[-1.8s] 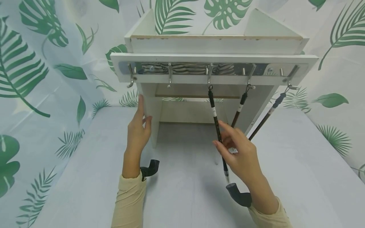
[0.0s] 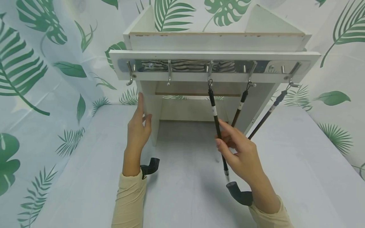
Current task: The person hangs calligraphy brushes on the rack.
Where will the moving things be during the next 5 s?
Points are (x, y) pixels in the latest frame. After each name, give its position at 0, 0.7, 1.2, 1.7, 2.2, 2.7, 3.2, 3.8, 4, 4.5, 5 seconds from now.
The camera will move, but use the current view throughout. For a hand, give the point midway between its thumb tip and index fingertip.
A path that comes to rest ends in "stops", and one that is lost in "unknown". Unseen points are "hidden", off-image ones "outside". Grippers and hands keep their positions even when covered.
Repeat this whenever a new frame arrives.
black calligraphy brush: (218, 133) (221, 132) (221, 132) (221, 132) (219, 131) (217, 133) (216, 132) (209, 127) stops
right hand: (223, 131) (225, 131) (226, 130) (224, 130) (223, 129) (221, 131) (220, 129) (214, 128) (213, 129) stops

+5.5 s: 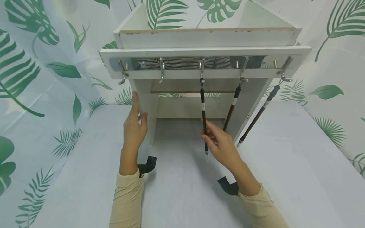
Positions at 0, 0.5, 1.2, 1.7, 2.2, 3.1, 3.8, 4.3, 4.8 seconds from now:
black calligraphy brush: (204, 122) (204, 122) (188, 121) stops
left hand: (147, 104) (147, 104) (147, 103) (147, 104) (146, 104) (131, 114) (134, 144) (135, 146) (133, 142)
right hand: (206, 128) (208, 129) (234, 121) (306, 82) (266, 93) (258, 95) stops

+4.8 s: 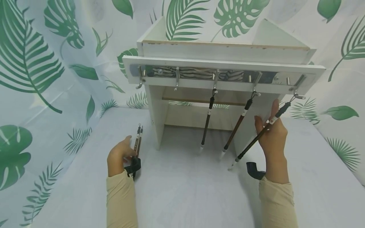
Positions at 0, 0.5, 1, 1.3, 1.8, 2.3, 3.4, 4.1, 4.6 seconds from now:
brown calligraphy brush with inscription: (136, 147) (132, 143) (128, 138) (129, 136) (128, 133) (127, 131) (130, 133) (134, 134) (135, 134)
left hand: (141, 145) (142, 135) (138, 127) (138, 124) (136, 121) (135, 121) (139, 129) (142, 130) (143, 131)

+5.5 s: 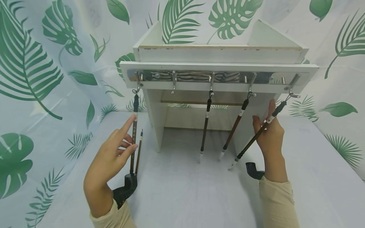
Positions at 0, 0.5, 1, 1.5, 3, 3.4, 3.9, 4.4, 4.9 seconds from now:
brown calligraphy brush with inscription: (134, 137) (136, 136) (136, 135) (137, 134) (145, 127) (148, 124) stops
left hand: (143, 133) (144, 130) (145, 128) (144, 126) (151, 122) (152, 121) (146, 125) (145, 137) (147, 145)

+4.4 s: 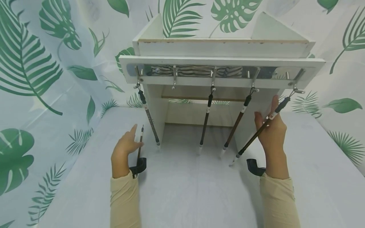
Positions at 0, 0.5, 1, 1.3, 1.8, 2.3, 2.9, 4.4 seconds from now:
reddish-brown calligraphy brush: (139, 151) (139, 151) (139, 151) (141, 151) (140, 146) (136, 136) (130, 125) (133, 117)
left hand: (146, 133) (148, 141) (149, 143) (149, 144) (148, 139) (143, 127) (134, 116) (138, 116)

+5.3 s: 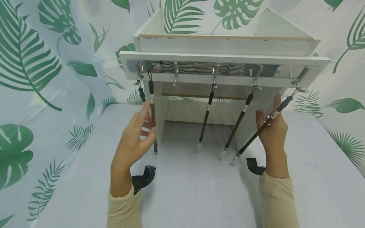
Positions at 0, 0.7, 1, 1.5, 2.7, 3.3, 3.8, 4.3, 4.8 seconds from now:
reddish-brown calligraphy brush: (153, 118) (162, 121) (163, 121) (165, 124) (166, 124) stops
left hand: (159, 117) (167, 118) (169, 118) (172, 120) (172, 120) (174, 120) stops

